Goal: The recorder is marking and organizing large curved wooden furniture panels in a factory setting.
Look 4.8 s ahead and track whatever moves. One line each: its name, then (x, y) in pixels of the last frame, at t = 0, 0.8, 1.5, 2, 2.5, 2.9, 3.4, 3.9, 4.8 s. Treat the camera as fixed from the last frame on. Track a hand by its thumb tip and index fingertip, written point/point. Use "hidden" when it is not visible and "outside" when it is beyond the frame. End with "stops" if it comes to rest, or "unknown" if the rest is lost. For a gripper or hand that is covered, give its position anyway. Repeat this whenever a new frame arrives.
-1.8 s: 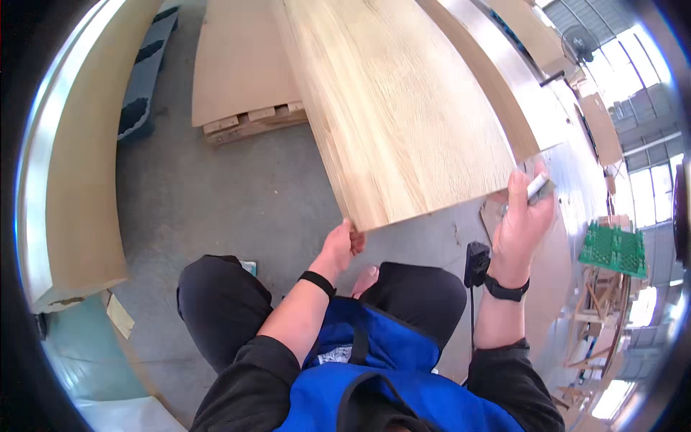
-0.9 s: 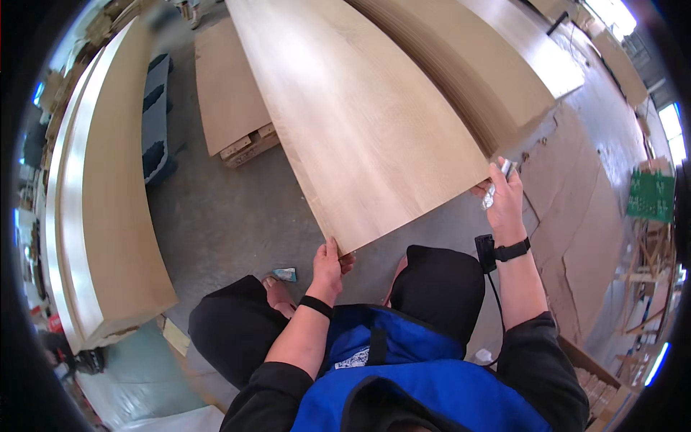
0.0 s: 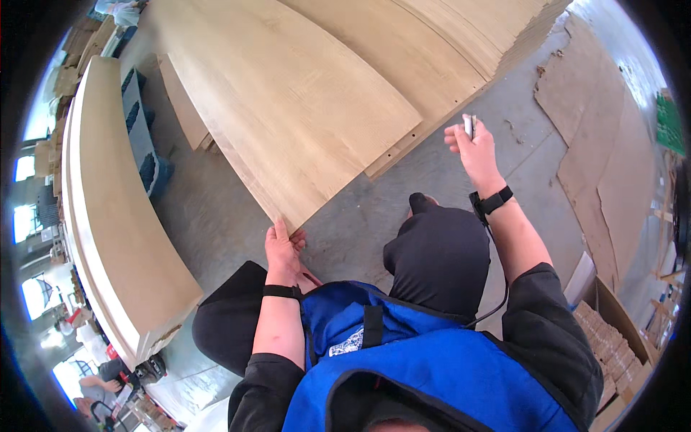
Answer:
long light oak panel with drilled holes: (275, 92) (243, 84) (197, 74) (131, 110) (118, 129) (108, 151) (62, 233) (74, 294) (94, 312)
white touch-up marker stick: (468, 125) (413, 132) (398, 101) (357, 77) (313, 101) (301, 129) (189, 191) (143, 272) (149, 294)
gray metal scraper blade: (474, 126) (439, 109) (404, 95) (366, 70) (323, 96) (309, 125) (195, 187) (143, 269) (149, 292)
left hand: (278, 218)/(287, 223) (281, 222)/(298, 209) (275, 197)/(294, 190) (208, 221)/(224, 211) (182, 247)/(197, 233) (156, 267)/(168, 253) (126, 320)/(132, 307) (135, 345)/(138, 336) (161, 322)/(146, 320)
right hand: (455, 124)/(456, 118) (412, 133)/(410, 121) (387, 106)/(392, 106) (339, 84)/(350, 92) (290, 115)/(301, 109) (280, 149)/(285, 124) (177, 212)/(176, 180) (140, 292)/(137, 263) (147, 306)/(147, 296)

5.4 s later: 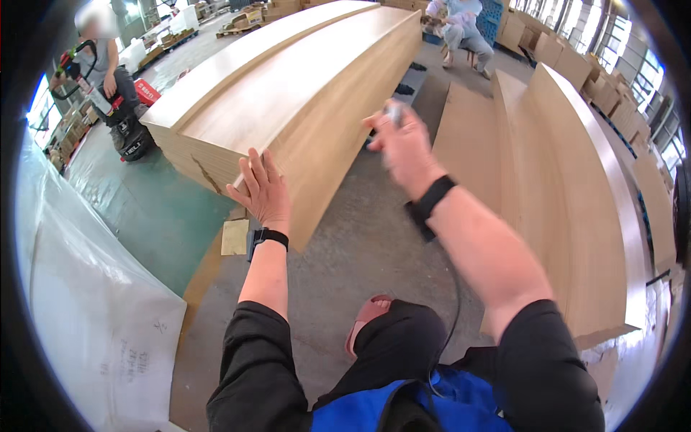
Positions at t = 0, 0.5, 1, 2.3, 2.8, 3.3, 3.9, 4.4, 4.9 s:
long light oak panel with drilled holes: (340, 119) (319, 144) (318, 144) (353, 90) (323, 72) (330, 72) (340, 67) stops
white touch-up marker stick: (393, 113) (518, 198) (501, 259) (509, 275) (515, 279) (507, 279) (509, 302) (477, 297) (436, 124)
gray metal scraper blade: (468, 197) (523, 200) (507, 260) (513, 278) (518, 282) (510, 282) (513, 304) (482, 207) (440, 126)
left hand: (282, 181)/(270, 155) (272, 179)/(256, 155) (290, 230)/(284, 232) (306, 193)/(323, 201) (261, 151)/(272, 161) (339, 160)/(334, 129) (270, 149)/(258, 122) (278, 158)/(268, 128) (344, 94)/(316, 77)
right hand: (381, 119)/(380, 119) (511, 193)/(510, 186) (496, 256)/(496, 251) (504, 272)/(503, 264) (510, 275)/(507, 267) (503, 277)/(498, 268) (500, 300)/(496, 294) (469, 291)/(468, 293) (429, 111)/(425, 125)

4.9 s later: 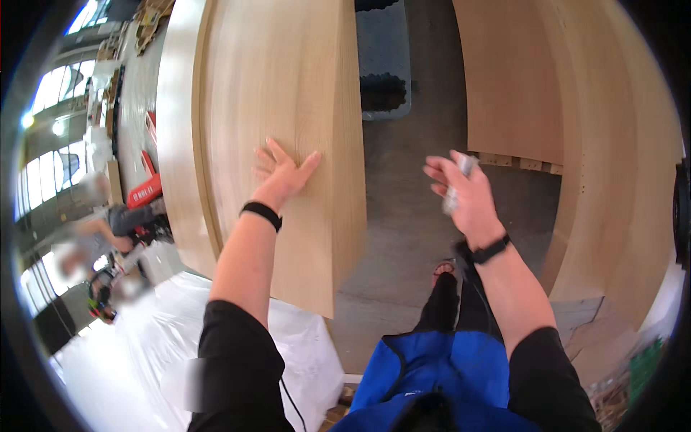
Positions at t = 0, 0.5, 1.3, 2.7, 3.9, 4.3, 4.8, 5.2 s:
long light oak panel with drilled holes: (275, 76) (275, 76) (275, 76) (279, 15) (163, 89) (198, 75) (255, 46) (242, 54)
white touch-up marker stick: (465, 166) (362, 106) (345, 154) (371, 92) (231, 179) (284, 133) (274, 92) (264, 83)
gray metal scraper blade: (472, 168) (370, 107) hidden hidden hidden hidden (278, 87) (267, 79)
left hand: (321, 155)/(269, 141) (314, 182)/(260, 160) (326, 184)/(273, 160) (360, 205)/(315, 172) (136, 238)/(138, 250) (162, 192)/(169, 210) (225, 176)/(225, 194) (223, 177)/(215, 176)
right hand: (450, 161)/(450, 152) (353, 94)/(348, 97) (345, 157)/(346, 133) (356, 93)/(366, 98) (218, 184)/(232, 172) (264, 147)/(285, 129) (265, 102)/(278, 92) (258, 89)/(266, 80)

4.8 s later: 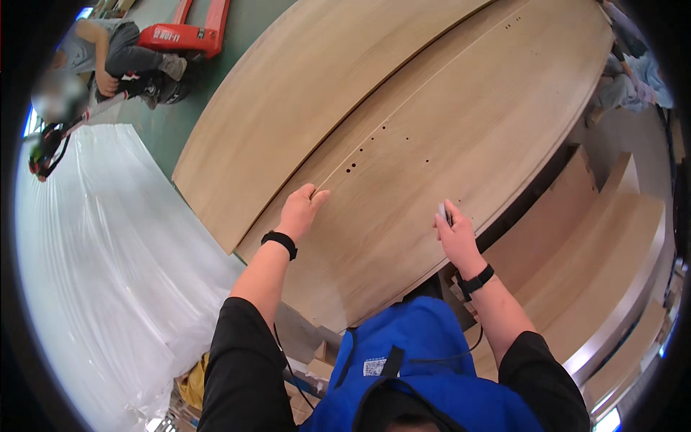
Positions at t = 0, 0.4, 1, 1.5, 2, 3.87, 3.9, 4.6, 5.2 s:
long light oak panel with drilled holes: (464, 146) (336, 241) stops
white touch-up marker stick: (443, 212) (434, 174) (429, 171) (400, 133) (395, 131) (295, 374) (292, 375) (345, 394) (360, 397)
gray metal scraper blade: (449, 216) (440, 178) (437, 175) (407, 139) (401, 134) hidden hidden hidden hidden
left hand: (326, 193)/(310, 204) (331, 200)/(322, 190) (379, 133)/(375, 131) (352, 211)/(315, 200) (361, 233)/(303, 201) (339, 406)/(343, 405) (342, 410)/(347, 409) (359, 385)/(372, 383) (360, 391)/(362, 388)
right hand: (435, 217)/(439, 205) (429, 177)/(433, 165) (423, 175)/(425, 166) (398, 138)/(397, 129) (393, 137)/(392, 128) (299, 378)/(299, 372) (297, 379)/(297, 373) (348, 395)/(349, 393) (361, 398)/(363, 398)

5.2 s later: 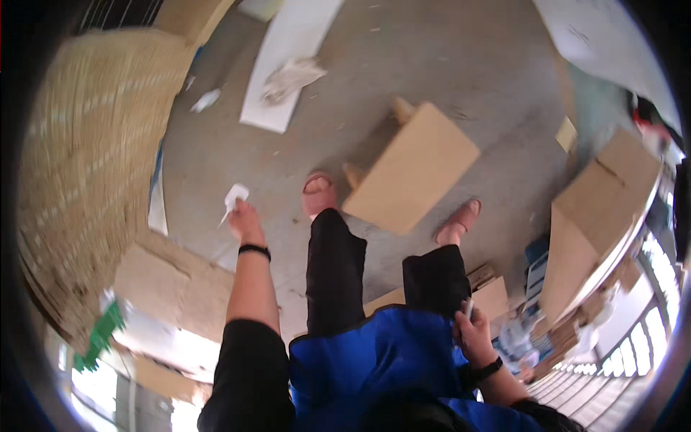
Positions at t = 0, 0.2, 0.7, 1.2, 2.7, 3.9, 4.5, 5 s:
white touch-up marker stick: (468, 309) (468, 315) (532, 336) (571, 357) (540, 366) (560, 330) (599, 291) (599, 291)
small white glue bottle with nozzle: (234, 199) (286, 175) (598, 313) (593, 365) (549, 368) hidden hidden hidden
left hand: (248, 194)/(253, 192) (277, 185)/(271, 185) (563, 299)/(575, 292) (577, 351)/(582, 349) (585, 316)/(585, 311) (595, 301)/(596, 295) (612, 270)/(613, 268) (606, 283)/(608, 280)
right hand: (462, 312)/(462, 312) (459, 319)/(456, 311) (534, 337)/(534, 323) (574, 354)/(578, 348) (543, 364)/(541, 363) (561, 329)/(559, 327) (600, 293)/(599, 288) (600, 293)/(599, 289)

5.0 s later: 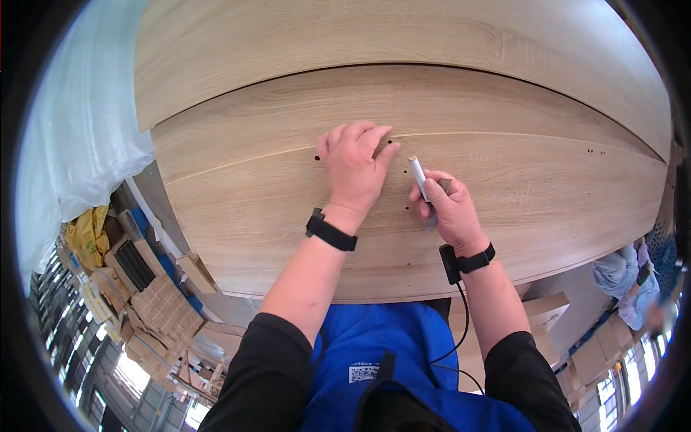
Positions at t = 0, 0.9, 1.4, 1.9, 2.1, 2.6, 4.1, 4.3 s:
white touch-up marker stick: (419, 177) (423, 172) (421, 172) (406, 173) (401, 186) (391, 172) (384, 130) (375, 124)
gray metal scraper blade: (435, 205) (436, 205) (436, 207) (440, 194) (441, 189) (455, 156) (476, 118) (477, 119)
left hand: (394, 146)/(385, 138) (395, 131)/(390, 133) (393, 147)/(390, 140) (413, 180)/(412, 168) (413, 190)/(411, 185) (403, 179)/(395, 162) (395, 134)/(390, 127) (391, 127)/(381, 123)
right hand: (427, 179)/(415, 174) (430, 176)/(418, 169) (428, 183)/(418, 170) (439, 191)/(440, 172) (438, 195)/(437, 176) (448, 170)/(447, 152) (478, 127)/(473, 116) (479, 127)/(473, 116)

